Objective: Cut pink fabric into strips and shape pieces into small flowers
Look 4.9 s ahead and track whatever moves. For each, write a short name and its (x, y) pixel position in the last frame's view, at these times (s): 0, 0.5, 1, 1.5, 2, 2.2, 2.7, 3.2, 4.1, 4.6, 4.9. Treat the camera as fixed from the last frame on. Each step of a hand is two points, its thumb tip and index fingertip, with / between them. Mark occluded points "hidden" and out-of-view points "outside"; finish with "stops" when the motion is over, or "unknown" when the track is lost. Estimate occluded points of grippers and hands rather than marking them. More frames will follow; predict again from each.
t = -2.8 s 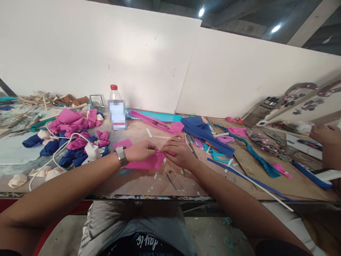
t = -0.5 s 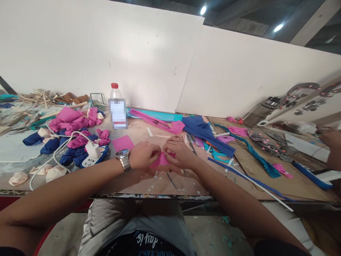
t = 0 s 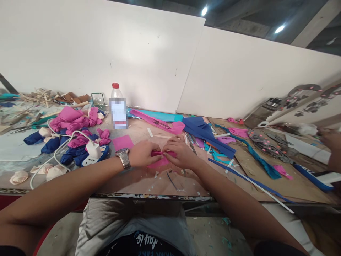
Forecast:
pink fabric piece with a gathered edge: (160, 160) (160, 160) (160, 160) (159, 160) (154, 160) (154, 160) (153, 159) (152, 160) (153, 161) (156, 162) (158, 159)

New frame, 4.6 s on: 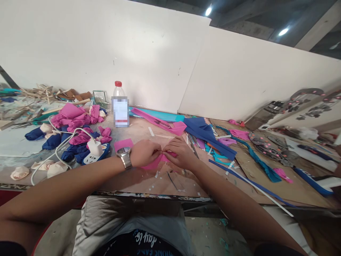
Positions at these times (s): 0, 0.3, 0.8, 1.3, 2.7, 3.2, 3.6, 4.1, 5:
pink fabric piece with a gathered edge: (157, 161) (159, 159) (162, 156) (160, 157) (159, 152) (158, 149) (160, 151) (160, 152) (158, 153)
left hand: (162, 151)/(159, 155) (162, 151)/(157, 154) (163, 151)/(158, 155) (161, 150)/(158, 155) (157, 144)/(156, 146) (157, 143)/(154, 145) (158, 145)/(155, 147) (160, 147)/(157, 148) (161, 147)/(156, 152)
right hand: (164, 153)/(163, 154) (164, 152)/(164, 152) (165, 151)/(166, 153) (165, 151)/(165, 151) (160, 146)/(159, 146) (159, 145)/(158, 145) (160, 146)/(160, 147) stops

